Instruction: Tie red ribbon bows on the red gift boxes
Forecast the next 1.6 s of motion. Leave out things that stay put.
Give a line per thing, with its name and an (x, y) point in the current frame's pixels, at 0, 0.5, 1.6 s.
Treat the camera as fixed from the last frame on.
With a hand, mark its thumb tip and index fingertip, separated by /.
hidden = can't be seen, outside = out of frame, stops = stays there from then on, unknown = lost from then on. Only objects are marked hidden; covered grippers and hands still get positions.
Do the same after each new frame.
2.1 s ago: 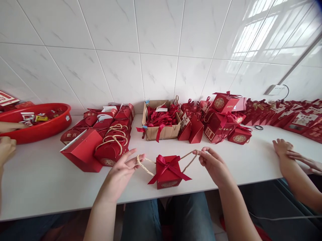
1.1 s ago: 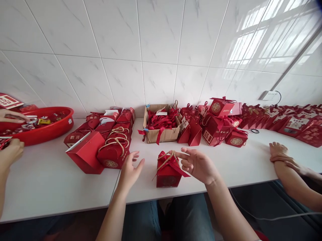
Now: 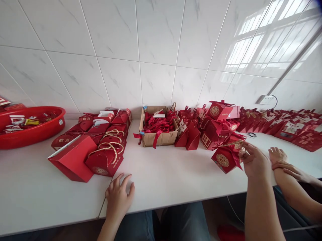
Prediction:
red hexagonal gift box with bow and rope handles: (226, 158) (233, 157) (254, 161)
left hand: (130, 183)/(131, 176) (131, 182)/(131, 176) (109, 171)/(87, 170)
right hand: (247, 146)/(246, 145) (246, 149)/(246, 148) (190, 183)/(191, 175)

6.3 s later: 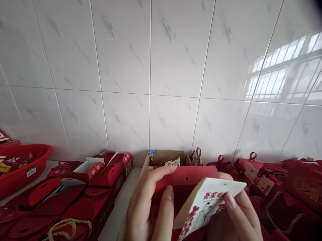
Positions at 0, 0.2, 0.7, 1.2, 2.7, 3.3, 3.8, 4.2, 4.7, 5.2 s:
red wedge-shaped gift box: hidden (176, 204) (197, 220) (204, 228) (180, 222) (181, 221) (180, 222) (181, 223) (181, 221) (181, 219)
white folded card with wedding illustration: (207, 203) (203, 197) (283, 186) (246, 197) (181, 205) (180, 206) (178, 207) (179, 208) (180, 207) (179, 204)
right hand: (225, 191)/(219, 179) (220, 188)/(214, 176) (301, 197)/(301, 176) (269, 195)/(262, 185) (188, 191)/(192, 174) (187, 193)/(191, 179) (184, 194)/(191, 180) (185, 194)/(192, 182) (187, 194)/(192, 182) (186, 190)/(193, 179)

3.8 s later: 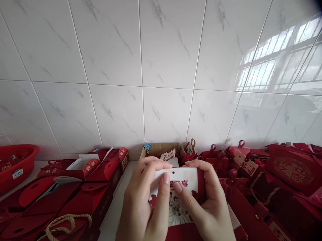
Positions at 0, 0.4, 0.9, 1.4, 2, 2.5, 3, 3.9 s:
red wedge-shaped gift box: (176, 208) (177, 208) (178, 207) (177, 205) (176, 204) (188, 209) stops
white folded card with wedding illustration: (174, 194) (175, 195) (177, 194) (175, 192) (176, 190) (191, 194) (188, 191) (188, 192)
left hand: (166, 177)/(171, 171) (168, 177)/(174, 169) (168, 178)/(177, 169) (167, 177)/(172, 165) (169, 169)/(151, 149) (183, 178)/(177, 174) (182, 175)/(177, 170) (188, 182)/(177, 169)
right hand: (179, 183)/(186, 169) (181, 182)/(187, 171) (183, 182)/(187, 171) (181, 179)/(188, 168) (183, 177)/(187, 167) (199, 185)/(210, 179) (193, 181)/(202, 170) (195, 179)/(201, 169)

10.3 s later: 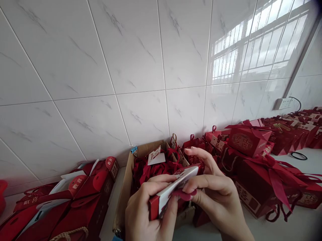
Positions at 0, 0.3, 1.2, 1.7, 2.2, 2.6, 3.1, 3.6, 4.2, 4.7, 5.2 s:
red wedge-shaped gift box: (169, 199) (170, 199) (177, 196) (172, 194) (169, 192) (169, 191) (168, 191) (172, 192) (171, 199) (172, 197) (171, 190)
white folded card with wedding illustration: (177, 186) (179, 186) (187, 197) (186, 202) (181, 196) (177, 186) (179, 191) (178, 188) (175, 186) (177, 185) (179, 188)
red ribbon with gold fastener: (185, 195) (187, 196) (198, 228) (198, 235) (197, 223) (190, 203) (194, 213) (192, 205) (179, 183) (180, 183) (189, 203)
left hand: (174, 193)/(171, 188) (175, 195)/(173, 190) (190, 223)/(179, 208) (178, 234)/(179, 217) unknown
right hand: (185, 191)/(184, 195) (186, 191)/(186, 198) (203, 215)/(197, 225) (205, 223)/(200, 234) (196, 205)/(194, 212) (193, 197)/(189, 199) (194, 199)/(193, 205) (193, 197)/(192, 202) (184, 183)/(183, 184) (186, 185)/(184, 186) (188, 196)/(195, 190)

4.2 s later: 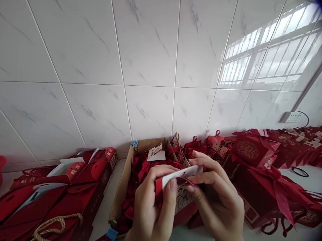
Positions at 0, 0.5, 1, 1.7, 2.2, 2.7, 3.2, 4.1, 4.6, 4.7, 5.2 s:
red wedge-shaped gift box: (177, 199) (178, 197) (180, 190) (179, 194) (167, 190) (157, 187) (183, 193) (188, 194) (183, 193) (181, 192) (176, 192)
white folded card with wedding illustration: (181, 186) (184, 184) (189, 188) (185, 194) (167, 187) (153, 181) (179, 192) (190, 193) (193, 200) (191, 198) (185, 199)
red ribbon with gold fastener: (185, 183) (187, 183) (198, 205) (191, 208) (175, 191) (164, 179) (213, 180) (230, 227) (238, 232) (227, 225) (215, 212)
left hand: (174, 181)/(177, 173) (177, 186)/(179, 178) (184, 213)/(187, 201) (195, 210)/(185, 211) unknown
right hand: (191, 184)/(190, 185) (193, 186)/(192, 187) (197, 198)/(207, 193) (198, 213)/(211, 207) (195, 210)/(206, 181) (193, 196)/(198, 195) (237, 171)/(256, 165) (228, 223)/(231, 204) (228, 219)/(231, 215) (215, 205)/(214, 201) (205, 199)/(195, 202)

